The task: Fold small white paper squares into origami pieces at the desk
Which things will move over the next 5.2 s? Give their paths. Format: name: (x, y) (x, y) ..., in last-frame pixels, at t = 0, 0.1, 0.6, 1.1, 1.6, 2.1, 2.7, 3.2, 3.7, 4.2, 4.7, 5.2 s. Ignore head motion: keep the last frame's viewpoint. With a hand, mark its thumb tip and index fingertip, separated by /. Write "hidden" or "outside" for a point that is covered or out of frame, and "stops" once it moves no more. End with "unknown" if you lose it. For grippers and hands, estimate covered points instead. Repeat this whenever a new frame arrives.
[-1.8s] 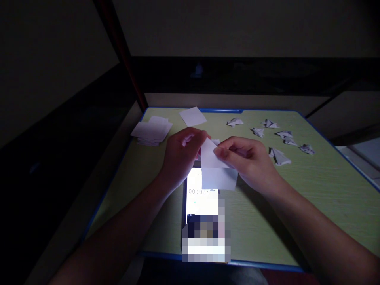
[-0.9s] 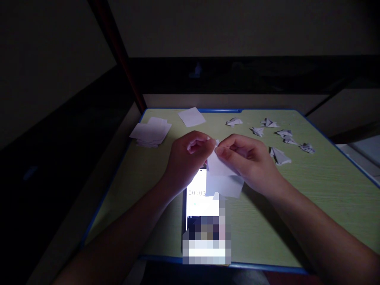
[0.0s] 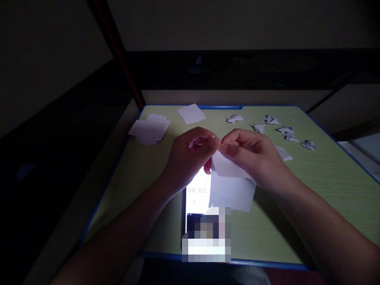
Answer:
white paper square: (232, 178) (232, 178) (232, 179) (228, 177) (221, 172) (212, 163) (206, 160) (203, 152) (211, 144) (213, 138) (211, 137) (212, 133)
left hand: (222, 144)/(216, 147) (222, 144)/(216, 146) (221, 141)/(216, 147) (219, 146)/(216, 150) (213, 135)/(208, 144) (213, 135)/(205, 146) (202, 130)/(196, 138) (194, 121)/(186, 132) (206, 135)/(202, 143) (209, 136)/(204, 121) (207, 134)/(204, 118) (208, 135)/(204, 117)
right hand: (216, 147)/(225, 154) (215, 146)/(223, 152) (219, 147)/(227, 155) (218, 148)/(225, 154) (213, 148)/(222, 156) (211, 149)/(219, 155) (209, 150)/(221, 161) (217, 138)/(216, 145) (220, 136)/(222, 143) (219, 134)/(223, 144) (218, 137)/(221, 149) (215, 140)/(218, 139)

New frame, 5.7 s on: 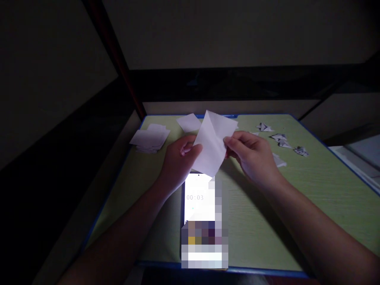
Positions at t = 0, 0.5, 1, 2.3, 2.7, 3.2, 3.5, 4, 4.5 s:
white paper square: (212, 142) (209, 145) (209, 156) (210, 146) (215, 144) (217, 151) (216, 156) (217, 160) (216, 161)
left hand: (205, 146)/(204, 144) (201, 142)/(196, 149) (194, 130)/(207, 146) (207, 147)/(203, 138) (207, 146)/(203, 134) (206, 148)/(207, 136) (209, 151)/(213, 140) (210, 156)/(216, 145) (211, 155)/(218, 145)
right hand: (225, 138)/(228, 146) (220, 143)/(221, 144) (224, 148)/(222, 146) (215, 147)/(216, 148) (213, 149)/(213, 152) (212, 149)/(213, 152) (219, 141)/(220, 147) (217, 147)/(216, 139) (220, 148)/(219, 143)

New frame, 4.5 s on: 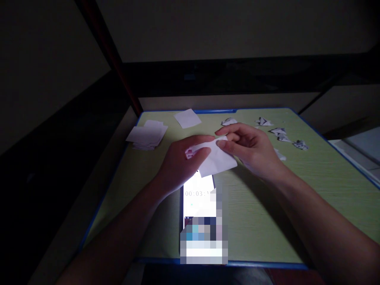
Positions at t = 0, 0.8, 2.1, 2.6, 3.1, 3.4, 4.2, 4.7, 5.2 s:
white paper square: (214, 157) (212, 155) (209, 153) (207, 157) (209, 160) (210, 159) (211, 161) (212, 159) (216, 148)
left hand: (210, 151)/(216, 141) (208, 151)/(210, 141) (206, 146)/(207, 140) (203, 145)/(205, 149) (206, 151)/(214, 139) (206, 149)/(213, 136) (206, 148)/(213, 140) (207, 148)/(214, 134) (209, 151)/(211, 133)
right hand: (218, 143)/(218, 138) (215, 148)/(216, 139) (216, 144)/(214, 139) (210, 148)/(209, 142) (206, 152)/(216, 158) (210, 145)/(212, 153) (210, 147)/(212, 154) (211, 146)/(213, 152) (222, 136)/(222, 142)

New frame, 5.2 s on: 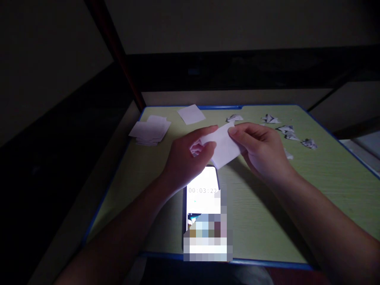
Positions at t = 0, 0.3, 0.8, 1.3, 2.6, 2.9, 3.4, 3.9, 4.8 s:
white paper square: (221, 145) (223, 143) (220, 144) (220, 144) (206, 154) (204, 149) (201, 147) (201, 140) (206, 146)
left hand: (214, 148)/(217, 130) (215, 149)/(219, 130) (213, 147)/(216, 130) (212, 145)/(215, 130) (205, 137)/(206, 142) (202, 135)/(203, 139) (200, 134)/(201, 137) (195, 123)/(195, 128) (201, 129)/(200, 133)
right hand: (227, 132)/(228, 138) (229, 130)/(229, 136) (228, 131)/(228, 137) (228, 131)/(227, 136) (210, 149)/(216, 158) (210, 150)/(219, 160) (212, 149)/(218, 155) (220, 137)/(216, 141) (222, 138)/(223, 157)

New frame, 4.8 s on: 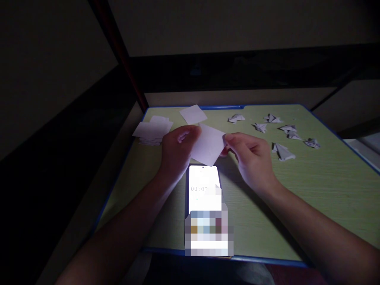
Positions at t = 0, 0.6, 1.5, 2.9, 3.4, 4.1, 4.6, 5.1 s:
white paper square: (207, 144) (204, 143) (205, 144) (203, 134) (201, 134) (216, 140) (215, 143) (218, 141)
left hand: (203, 128)/(202, 132) (200, 128)/(200, 131) (202, 127)/(200, 131) (193, 120)/(191, 125) (192, 119)/(192, 125) (208, 142)/(210, 127) (210, 140)/(210, 131) (211, 142)/(212, 130)
right hand: (223, 137)/(225, 155) (219, 139)/(223, 156) (211, 146)/(216, 160) (207, 151)/(216, 161) (207, 150)/(212, 159) (222, 135)/(220, 140) (222, 135)/(220, 142) (222, 133)/(222, 140)

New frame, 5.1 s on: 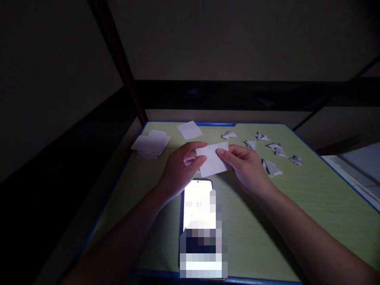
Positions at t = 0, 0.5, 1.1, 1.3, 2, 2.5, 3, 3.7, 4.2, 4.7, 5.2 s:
white paper square: (213, 158) (208, 146) (214, 149) (213, 148) (213, 146) (212, 148) (212, 147) (209, 147) (201, 142) (205, 152) (209, 163)
left hand: (206, 160)/(207, 148) (201, 149)/(197, 139) (208, 151)/(202, 140) (206, 149)/(200, 139) (203, 149)/(199, 139) (204, 149)/(198, 140) (205, 147)/(198, 140) (203, 149)/(196, 140) (195, 146)/(189, 138) (202, 153)/(198, 152) (206, 157)/(202, 159)
right hand: (216, 151)/(216, 157) (215, 159)/(213, 165) (201, 168)/(203, 179) (201, 168)/(205, 178) (203, 166)/(208, 177) (205, 163)/(211, 177) (211, 157)/(215, 173) (212, 154)/(212, 169) (224, 144)/(217, 155) (219, 149)/(218, 161) (217, 151)/(216, 159)

